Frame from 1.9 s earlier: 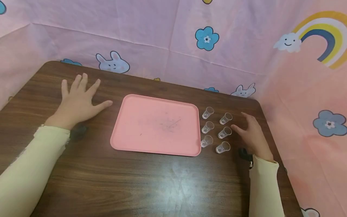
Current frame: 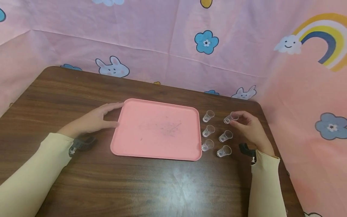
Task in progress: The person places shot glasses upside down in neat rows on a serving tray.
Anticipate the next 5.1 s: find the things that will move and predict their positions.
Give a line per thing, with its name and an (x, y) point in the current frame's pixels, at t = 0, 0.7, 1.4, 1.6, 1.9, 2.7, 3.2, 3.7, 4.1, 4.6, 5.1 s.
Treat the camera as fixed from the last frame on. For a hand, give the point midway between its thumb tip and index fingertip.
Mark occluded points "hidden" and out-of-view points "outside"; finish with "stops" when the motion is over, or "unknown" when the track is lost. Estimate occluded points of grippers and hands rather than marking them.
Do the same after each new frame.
clear shot glass: (231, 118) (220, 114) (191, 119) (185, 120) (184, 125) (190, 127) (193, 130) (190, 133) stops
right hand: (225, 119) (213, 115) (183, 122) (178, 124) (177, 128) (180, 128) (187, 130) (203, 116) stops

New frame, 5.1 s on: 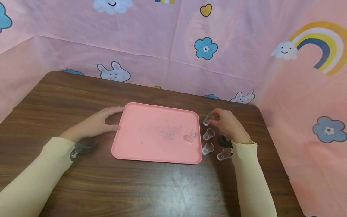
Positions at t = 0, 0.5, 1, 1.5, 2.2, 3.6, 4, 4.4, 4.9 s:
clear shot glass: (209, 119) (209, 114) (205, 112) (200, 112) (197, 114) (195, 115) (195, 116) (197, 116) (193, 116)
right hand: (204, 118) (205, 114) (200, 112) (195, 113) (189, 114) stops

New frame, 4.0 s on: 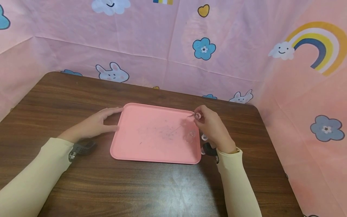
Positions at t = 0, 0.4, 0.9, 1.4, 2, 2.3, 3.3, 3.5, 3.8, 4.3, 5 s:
clear shot glass: (205, 137) (205, 137) (205, 137) (205, 137) (205, 137) (205, 137) (207, 132) (207, 131) (207, 132) (208, 131) (210, 128)
right hand: (189, 116) (189, 116) (187, 114) (187, 136) (195, 124) (202, 126) (202, 131) (201, 130) (202, 129) (202, 131) (203, 128)

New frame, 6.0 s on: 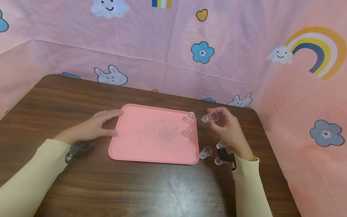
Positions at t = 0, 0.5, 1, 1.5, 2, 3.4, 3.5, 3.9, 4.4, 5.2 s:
clear shot glass: (210, 118) (208, 122) (196, 130) (196, 129) (199, 128) (193, 137) (192, 138) (192, 140) stops
right hand: (203, 118) (199, 124) (189, 135) (189, 132) (191, 130) (189, 138) (188, 139) (186, 140) (192, 137) (218, 142)

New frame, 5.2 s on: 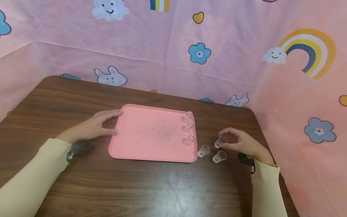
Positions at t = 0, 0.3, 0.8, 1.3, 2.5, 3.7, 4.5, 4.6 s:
clear shot glass: (220, 142) (220, 142) (219, 135) (207, 126) (157, 118) (142, 123) stops
right hand: (215, 140) (214, 142) (213, 136) (200, 129) (148, 121) (135, 124) (133, 121) (135, 121)

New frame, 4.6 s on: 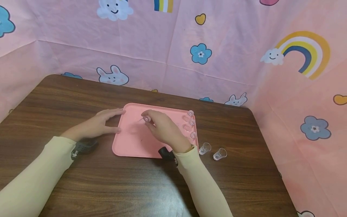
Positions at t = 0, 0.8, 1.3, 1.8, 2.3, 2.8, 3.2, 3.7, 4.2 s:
clear shot glass: (143, 121) (142, 126) (139, 131) (138, 133) stops
clear shot glass: (204, 149) (204, 149) (204, 149) (204, 149) (204, 149) (205, 148) (204, 146) (204, 144) (204, 142)
right hand: (138, 119) (133, 124) (131, 128) (139, 126) (199, 134) (199, 149) (198, 148) (197, 145) (197, 143)

